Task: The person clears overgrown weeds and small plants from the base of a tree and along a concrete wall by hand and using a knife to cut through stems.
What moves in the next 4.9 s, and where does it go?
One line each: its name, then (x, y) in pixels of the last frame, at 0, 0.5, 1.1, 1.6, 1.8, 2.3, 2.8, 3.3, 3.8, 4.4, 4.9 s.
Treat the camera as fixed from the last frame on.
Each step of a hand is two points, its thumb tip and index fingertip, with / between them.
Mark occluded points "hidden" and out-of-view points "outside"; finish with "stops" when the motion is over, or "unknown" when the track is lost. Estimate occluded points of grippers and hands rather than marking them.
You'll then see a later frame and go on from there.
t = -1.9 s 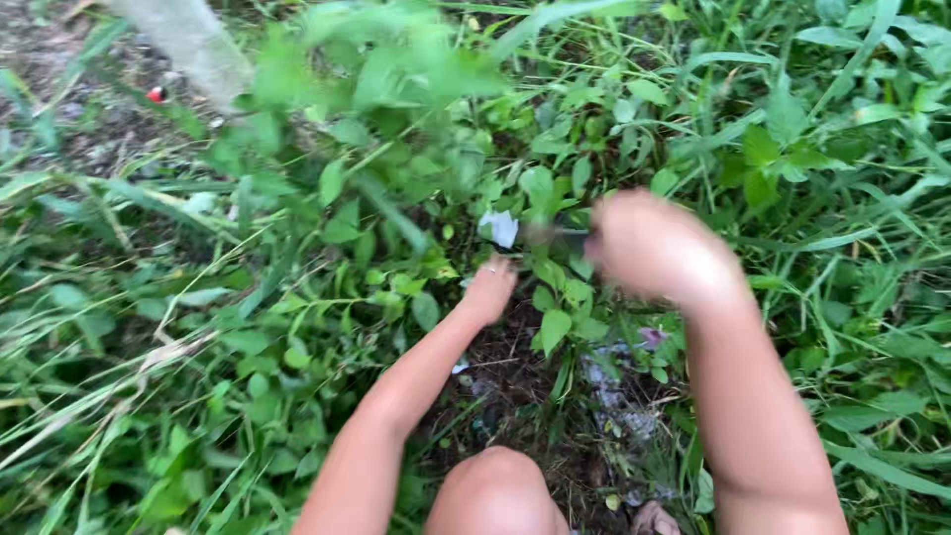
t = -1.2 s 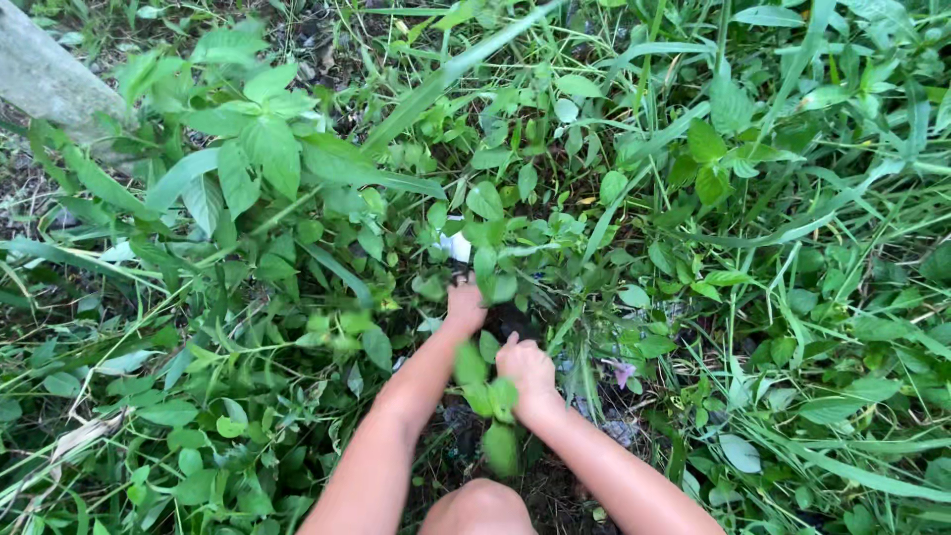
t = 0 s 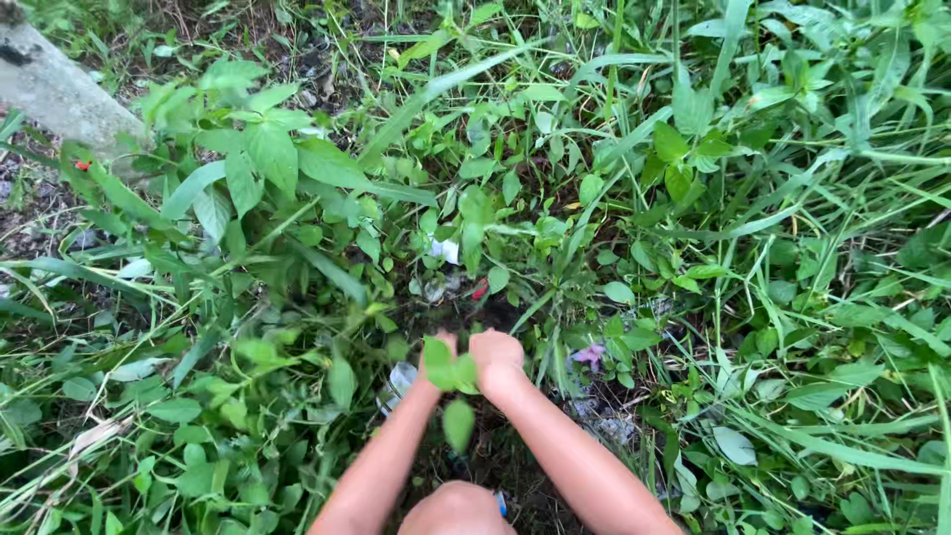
black-handled knife: (498, 320) hidden hidden hidden (484, 306) (542, 241) (647, 122) (671, 411) (601, 352) (611, 367) (620, 379)
bunch of leafy weeds with long grass blades and roots: (305, 193) (309, 204) (309, 241) (318, 250) (318, 269) (274, 325) (310, 203) (385, 302) (380, 251) (384, 267) (364, 288)
left hand: (458, 335)/(455, 330) (437, 268)/(434, 268) (437, 281)/(434, 279) (443, 310)/(440, 308) (447, 340)/(444, 336) (375, 425)/(371, 410) (430, 288)/(429, 289) (541, 433)/(533, 427) (538, 312)/(528, 313) (546, 311)/(540, 312) (513, 347)/(510, 349)
right hand: (480, 352)/(483, 352) (468, 340)/(471, 341) (462, 338)/(464, 339) (466, 330)/(469, 332) (462, 335)/(467, 335) (511, 337)/(516, 340) (650, 152)/(655, 129) (712, 438)/(718, 430) (616, 380)/(614, 376) (562, 375)/(560, 377) (651, 408)/(639, 388)

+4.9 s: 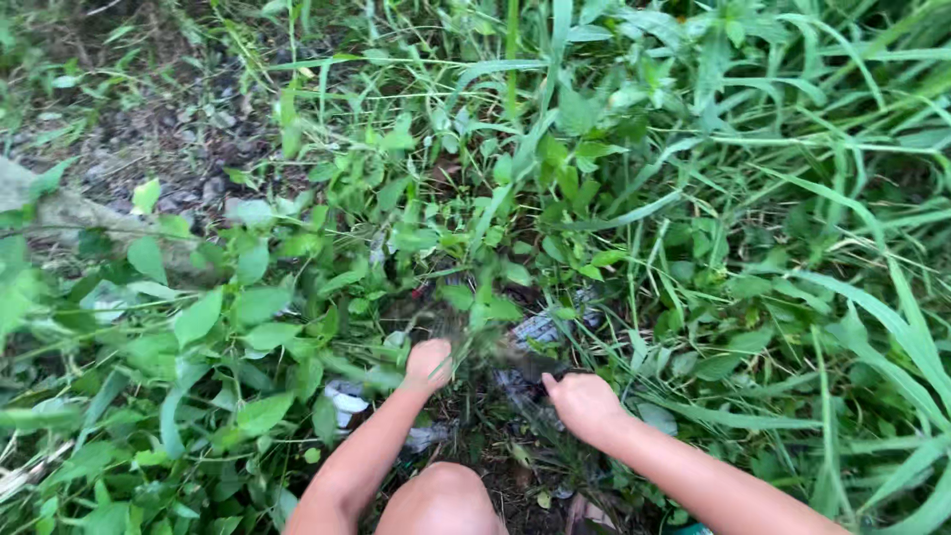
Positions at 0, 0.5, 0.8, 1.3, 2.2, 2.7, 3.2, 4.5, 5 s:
black-handled knife: (532, 366) (485, 334) (489, 337) (495, 342) (447, 340) (394, 330) (366, 316) hidden (390, 351)
bunch of leafy weeds with long grass blades and roots: (282, 305) (121, 353) (246, 279) (279, 270) (152, 364) (197, 257) (193, 272) (190, 308) (206, 328)
left hand: (442, 346)/(440, 349) (270, 416)/(268, 415) (406, 349)/(407, 339) (433, 322)/(432, 306) (243, 457)/(240, 465) (353, 319)/(351, 317) (344, 316)/(342, 316) (353, 324)/(352, 327) (352, 364)/(348, 365)
right hand: (560, 390)/(550, 373) (519, 361)/(518, 348) (503, 358)/(506, 358) (501, 370)/(506, 372) (481, 347)/(484, 347) (415, 360)/(417, 363) (388, 333)/(391, 335) (380, 338)/(385, 336) (410, 378)/(407, 371)

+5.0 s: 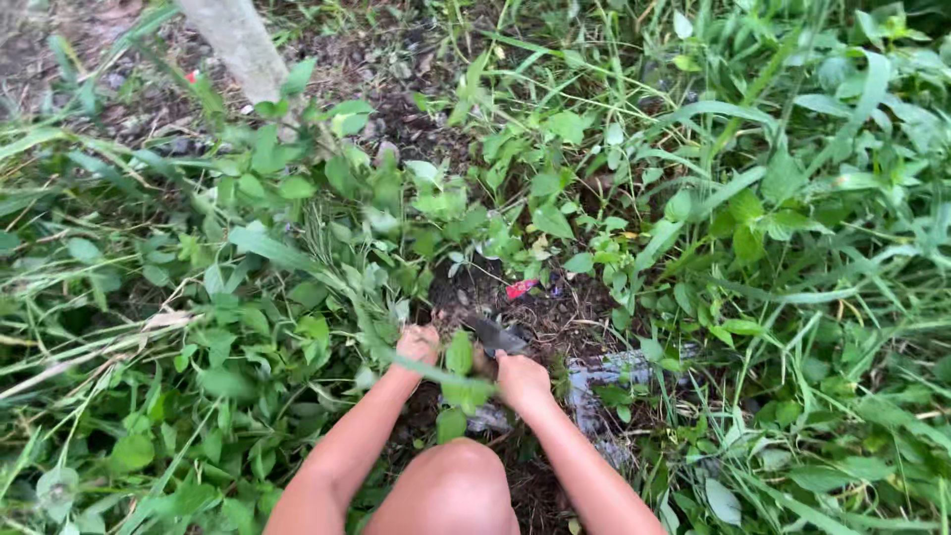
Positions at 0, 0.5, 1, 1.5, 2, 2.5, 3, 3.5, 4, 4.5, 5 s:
black-handled knife: (495, 336) (523, 336) (622, 330) (912, 425) (844, 479) outside outside (424, 367) (722, 465) (417, 246) (306, 166)
bunch of leafy weeds with long grass blades and roots: (342, 253) (341, 263) (362, 285) (186, 192) outside hidden hidden outside outside outside hidden
left hand: (447, 332)/(442, 332) (451, 328)/(448, 327) (479, 358)/(472, 354) (343, 325)/(334, 316) outside unknown
right hand: (506, 368)/(502, 360) (552, 360)/(540, 353) (677, 386)/(657, 353) outside outside/(881, 496) outside outside (440, 507)/(500, 454) (731, 442)/outside (332, 196)/(324, 212) (293, 180)/(293, 195)

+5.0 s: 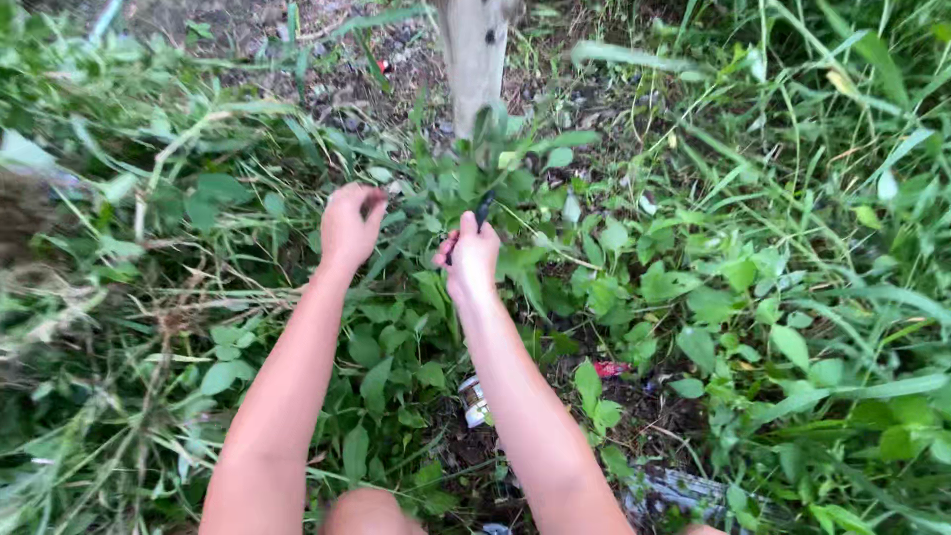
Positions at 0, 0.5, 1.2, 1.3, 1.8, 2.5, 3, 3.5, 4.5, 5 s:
black-handled knife: (483, 208) (507, 285) (504, 272) (493, 267) (478, 266) (555, 353) hidden hidden (638, 352) hidden
small leafy sprig with a grass stalk: (475, 171) (480, 200) (494, 183) (447, 183) (407, 136) (510, 278) hidden hidden hidden hidden
bunch of broad-leaved weeds with roots: hidden hidden hidden hidden hidden hidden (428, 305) (428, 305) (439, 301) (438, 264)
left hand: (385, 211)/(383, 205) (435, 228)/(434, 222) (455, 214)/(445, 202) (415, 178)/(408, 169) (402, 156)/(397, 155) (522, 221)/(511, 222) (522, 337)/(516, 328) (544, 275)/(543, 256) (553, 344)/(547, 339) (528, 331)/(528, 319)
right hand: (468, 217)/(461, 230) (523, 306)/(509, 312) (526, 316)/(510, 320) (519, 314)/(504, 319) (506, 316)/(491, 308) (581, 411)/(570, 378) (748, 384)/(747, 386) (641, 366)/(640, 368) (642, 384)/(639, 382) (642, 399)/(641, 400)

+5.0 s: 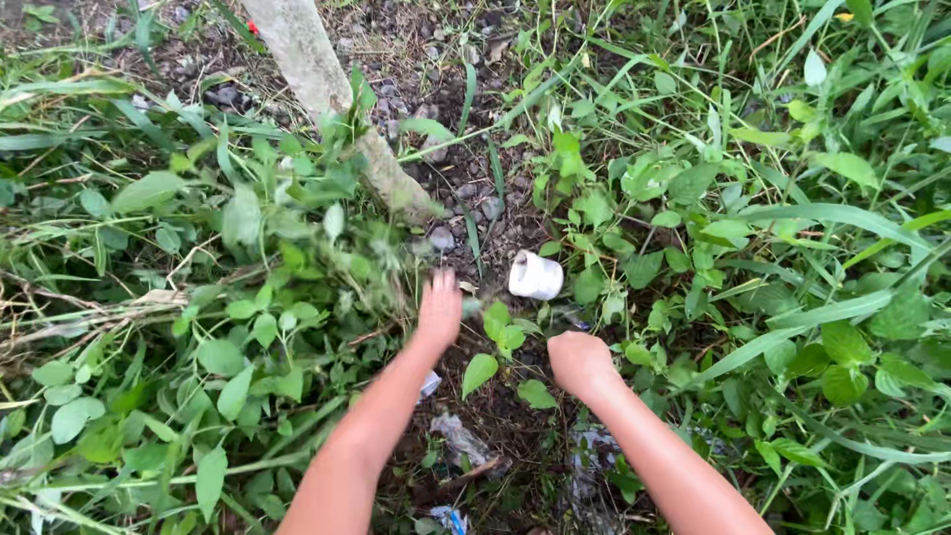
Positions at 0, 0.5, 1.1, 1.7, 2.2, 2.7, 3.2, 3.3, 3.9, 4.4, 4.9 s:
black-handled knife: hidden hidden hidden hidden (457, 260) (445, 267) (454, 268) hidden hidden hidden (433, 308)
bunch of broad-leaved weeds with roots: (305, 245) (276, 238) (266, 289) (244, 351) (249, 341) (253, 350) (235, 392) (246, 389) (263, 296) (253, 339) (244, 344)
left hand: (449, 303)/(448, 291) (417, 279)/(401, 263) (414, 303)/(413, 305) (406, 322)/(406, 324) (417, 313)/(409, 316) (420, 322)/(420, 322) (419, 368)/(421, 359) (426, 383)/(429, 379) (417, 325)/(415, 323) (415, 338)/(412, 338) (417, 363)/(409, 351)
right hand: (566, 364)/(568, 364) (557, 354)/(556, 356) (543, 351)/(544, 351) (555, 357)/(556, 356) (468, 284)/(467, 284) (439, 295)/(444, 293) (462, 281)/(466, 269) (473, 287)/(477, 280) (484, 360)/(488, 362) (484, 360)/(486, 363) (473, 324)/(472, 320)

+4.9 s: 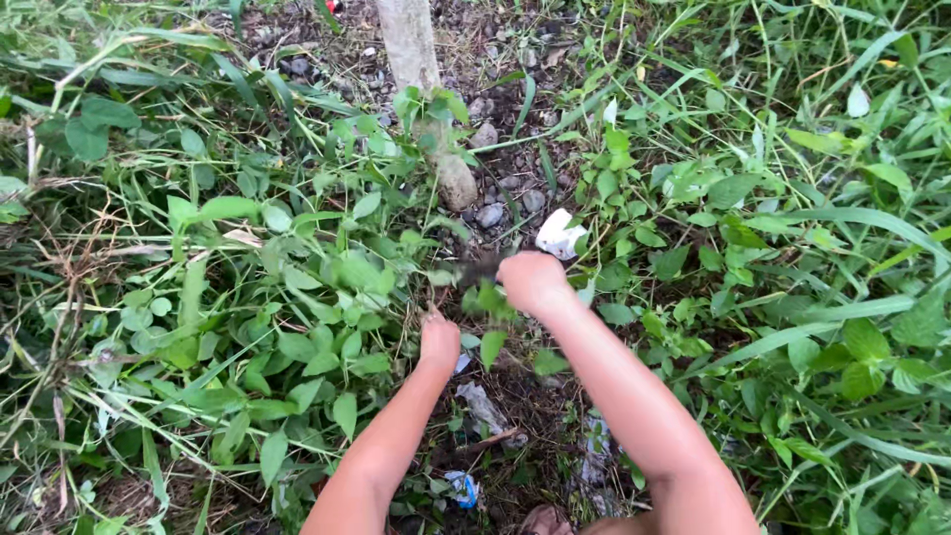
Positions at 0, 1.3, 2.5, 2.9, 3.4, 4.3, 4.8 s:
black-handled knife: (481, 270) (475, 306) (470, 358) (480, 307) (482, 305) (482, 314) (484, 298)
bunch of broad-leaved weeds with roots: (305, 282) (312, 274) (319, 239) (281, 212) (290, 203) (261, 292) (273, 304)
left hand: (446, 331)/(439, 320) (448, 328)/(436, 313) (398, 346)/(401, 340) (400, 266)/(398, 256) (406, 247)/(407, 230) (410, 290)/(404, 293) (424, 310)/(419, 314)
right hand: (517, 288)/(515, 286) (491, 352)/(487, 325) (503, 407)/(503, 379) (506, 340)/(508, 336) (477, 336)/(477, 340) (470, 346)/(471, 346) (496, 332)/(499, 334)

